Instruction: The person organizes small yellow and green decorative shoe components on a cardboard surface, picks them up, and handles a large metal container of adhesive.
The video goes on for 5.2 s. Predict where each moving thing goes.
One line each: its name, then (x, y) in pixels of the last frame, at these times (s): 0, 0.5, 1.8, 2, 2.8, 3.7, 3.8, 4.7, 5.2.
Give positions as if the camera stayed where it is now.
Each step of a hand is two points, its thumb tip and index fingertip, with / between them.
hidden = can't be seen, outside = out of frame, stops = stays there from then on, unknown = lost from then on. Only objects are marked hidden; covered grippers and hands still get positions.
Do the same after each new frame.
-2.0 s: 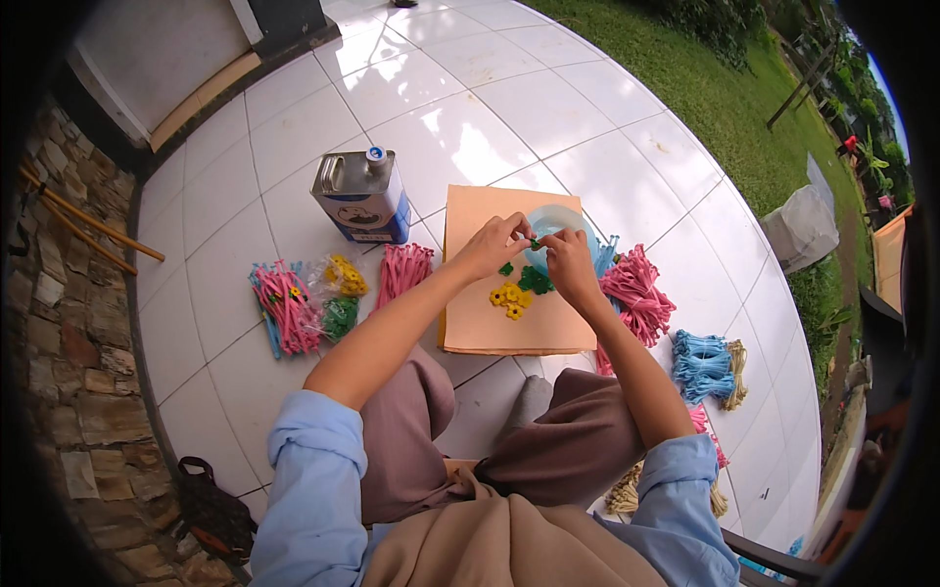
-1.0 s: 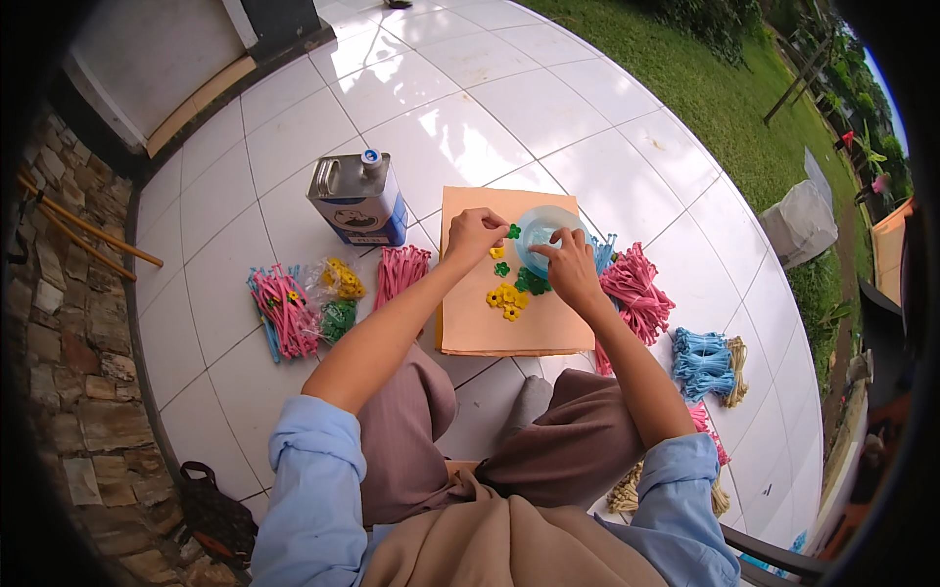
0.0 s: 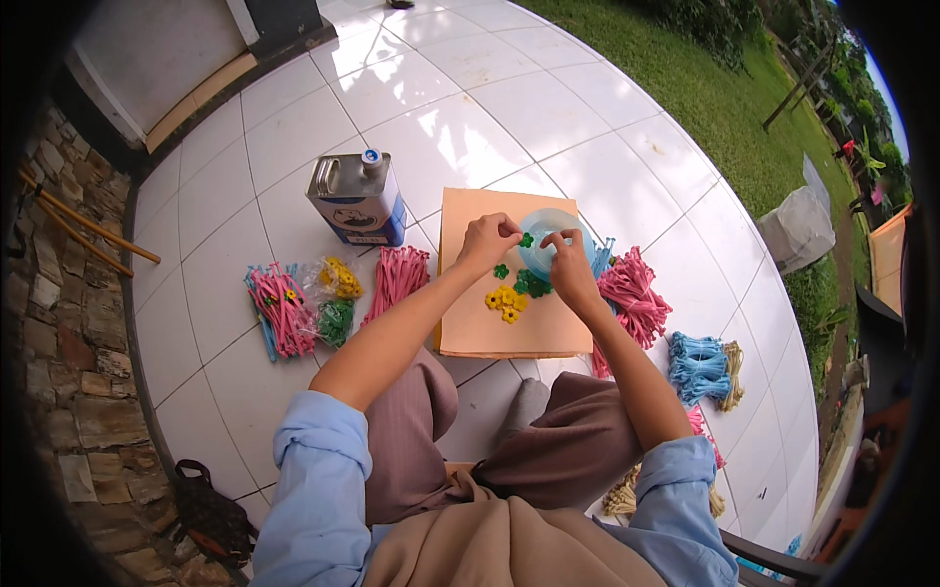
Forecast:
green plastic flower: (526, 239) (523, 230) (481, 235) stops
green plastic flower: (501, 271) (501, 271) hidden hidden (514, 235) (504, 241) (496, 248) (479, 261) (470, 268)
left hand: (520, 236)/(516, 235) (517, 228)/(513, 225) (503, 280)/(506, 268) (498, 278)/(499, 268) (509, 229)/(512, 226) (501, 234)/(501, 229) (492, 246)/(491, 240) (504, 294)/(504, 281) (503, 246)/(505, 242)
right hand: (557, 258)/(543, 248) (552, 247)/(531, 232) (551, 256)/(541, 242) (552, 256)/(539, 244) (542, 244)/(528, 229) (545, 244)/(527, 226) (548, 240)/(536, 224) (551, 258)/(535, 246) (556, 250)/(540, 239)

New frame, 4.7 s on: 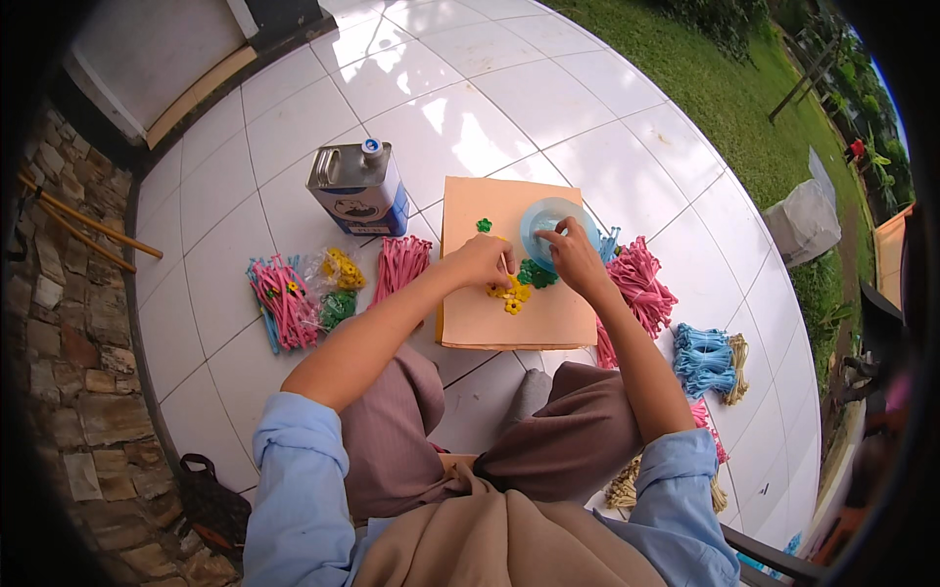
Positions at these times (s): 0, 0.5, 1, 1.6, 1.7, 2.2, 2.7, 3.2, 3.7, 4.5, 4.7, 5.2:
yellow plastic flower: hidden (512, 237) (525, 222) (527, 224) (527, 226) (508, 252) hidden hidden hidden (496, 264) stops
yellow plastic flower: hidden hidden hidden hidden hidden hidden hidden hidden hidden (529, 250) (529, 231) (528, 227)
left hand: (508, 284)/(508, 270) (507, 236)/(509, 231) (518, 217)/(515, 217) (519, 220)/(518, 223) (520, 222)/(517, 224) (503, 245)/(499, 240) (501, 256)/(501, 249) (507, 285)/(509, 269) (513, 283)/(513, 271) (523, 246)/(519, 247) (520, 226)/(520, 230) (518, 222)/(521, 226)
right hand: (555, 248)/(539, 235) (560, 239)/(545, 228) (544, 239)/(532, 224) (547, 237)/(540, 226) (545, 237)/(540, 228) (570, 235)/(562, 217) (546, 260)/(557, 236) (542, 264)/(557, 233) (552, 237)/(548, 224) (553, 241)/(552, 225) (548, 240)/(544, 223) (544, 239)/(537, 225)

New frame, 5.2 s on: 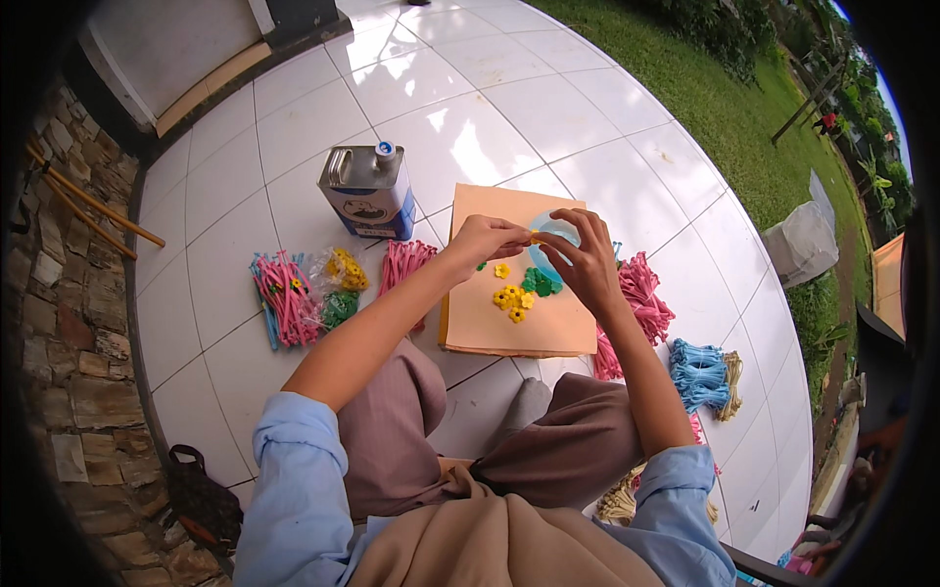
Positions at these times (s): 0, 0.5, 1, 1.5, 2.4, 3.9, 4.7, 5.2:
yellow plastic flower: (535, 236) (521, 252) (484, 281) hidden hidden hidden (480, 281) (480, 281)
yellow plastic flower: hidden hidden hidden hidden hidden hidden (502, 268) (506, 245)
left hand: (525, 231)/(527, 235) (513, 247)/(511, 248) (481, 269)/(480, 264) (505, 302)/(509, 284) (505, 299)/(501, 289) (506, 297)/(507, 288) (502, 276)/(500, 269) (499, 241)/(499, 239)
right hand: (549, 249)/(544, 234) (548, 249)/(549, 230) (563, 255)/(563, 239) (566, 254)/(561, 242) (562, 249)/(556, 235) (547, 268)/(538, 250) (530, 280)/(534, 255) (528, 274)/(524, 249)

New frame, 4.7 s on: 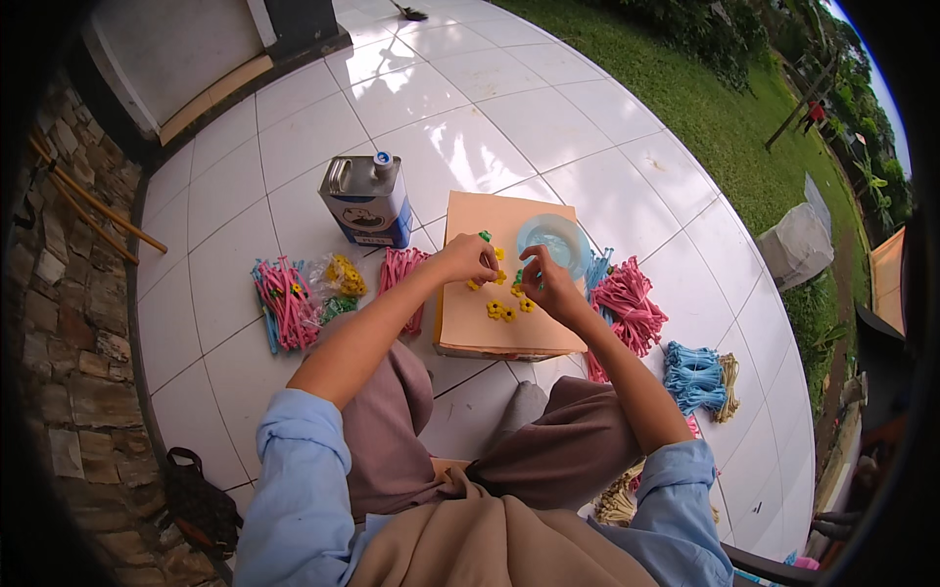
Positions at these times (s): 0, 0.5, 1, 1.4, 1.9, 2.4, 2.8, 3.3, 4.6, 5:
yellow plastic flower: (495, 271) (498, 249) (498, 249) (499, 250) (481, 255) (462, 258) hidden hidden hidden (460, 254)
yellow plastic flower: hidden hidden hidden hidden hidden hidden hidden (509, 248) (509, 235) (475, 247)
left hand: (495, 279)/(493, 273) (492, 245)/(492, 243) (490, 248)/(491, 245) (495, 248)/(494, 246) (481, 250)/(480, 247) (453, 250)/(452, 246) (477, 238)/(473, 233) (505, 241)/(504, 237) (500, 232)/(501, 229) (469, 242)/(469, 238)
right hand: (522, 282)/(526, 258) (520, 275)/(515, 251) (525, 269)/(513, 245) (524, 274)/(506, 252) (525, 266)/(516, 248) (505, 311)/(495, 288) (507, 293)/(513, 267) (537, 264)/(551, 242) (545, 244)/(538, 226) (550, 248)/(549, 227)

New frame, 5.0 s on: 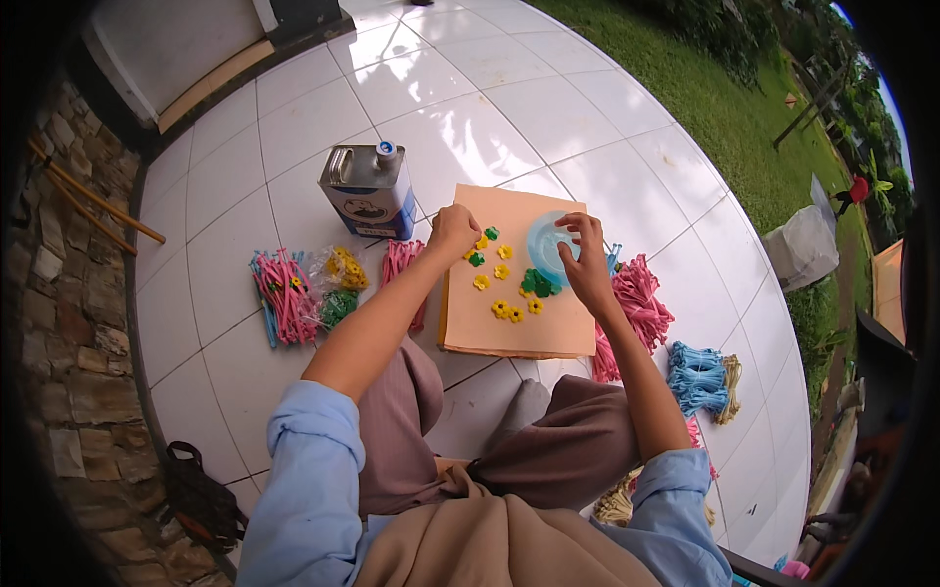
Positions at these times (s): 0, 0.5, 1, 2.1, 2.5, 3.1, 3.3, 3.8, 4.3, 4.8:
yellow plastic flower: (501, 308) (501, 308) hidden (501, 289) (497, 292) (492, 298) stops
yellow plastic flower: hidden hidden hidden (508, 321) (514, 293) (523, 248) (524, 242) (524, 243) (504, 230) (505, 232)
left hand: (476, 236)/(475, 232) (493, 310)/(498, 297) (493, 298)/(494, 300) (498, 282)/(502, 279) (511, 326)/(518, 314) (515, 249)/(516, 248) (516, 242)/(516, 242) (515, 241)/(517, 241) (499, 224)/(498, 221) (506, 224)/(502, 220)
right hand: (561, 247)/(560, 225) (550, 270)/(538, 260) (555, 272)/(543, 263) (553, 265)/(537, 253) (560, 265)/(546, 254) (557, 260)/(538, 240) (555, 269)/(533, 244) (555, 268)/(534, 247) (548, 280)/(566, 245) (538, 284)/(558, 246)

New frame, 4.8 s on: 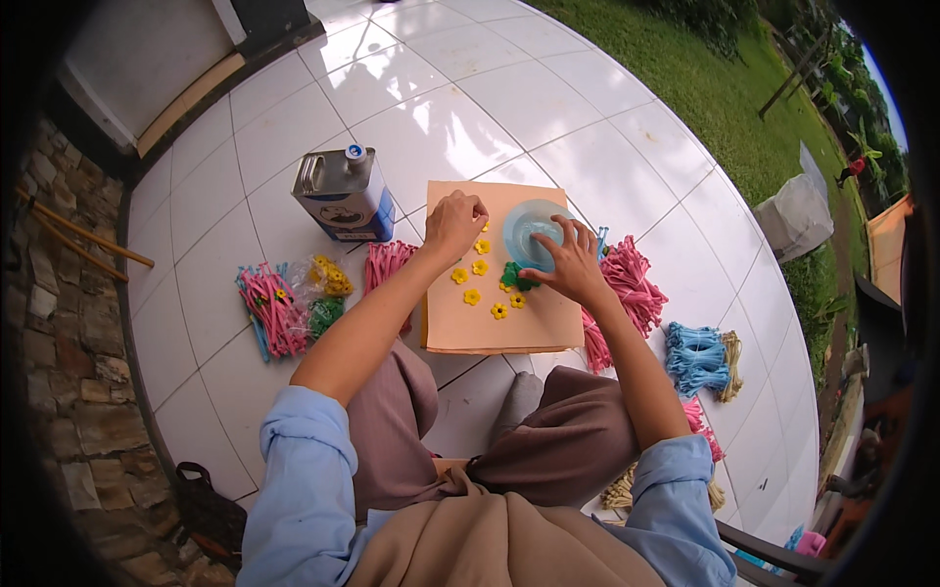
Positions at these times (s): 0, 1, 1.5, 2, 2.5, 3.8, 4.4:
yellow plastic flower: (499, 310) (512, 265) (510, 229) (517, 231) (511, 235) (454, 294) hidden
left hand: (484, 218)/(479, 214) (507, 258)/(505, 261) (502, 228)/(505, 231) (508, 226)/(513, 232) (500, 233)/(502, 237) (453, 285)/(448, 278) (510, 278)/(505, 269)
right hand: (522, 276)/(539, 236) (543, 253)/(536, 233) (537, 250)/(521, 230) (539, 245)/(532, 232) (533, 249)/(534, 227) (518, 274)/(534, 229) (543, 263)/(538, 235)

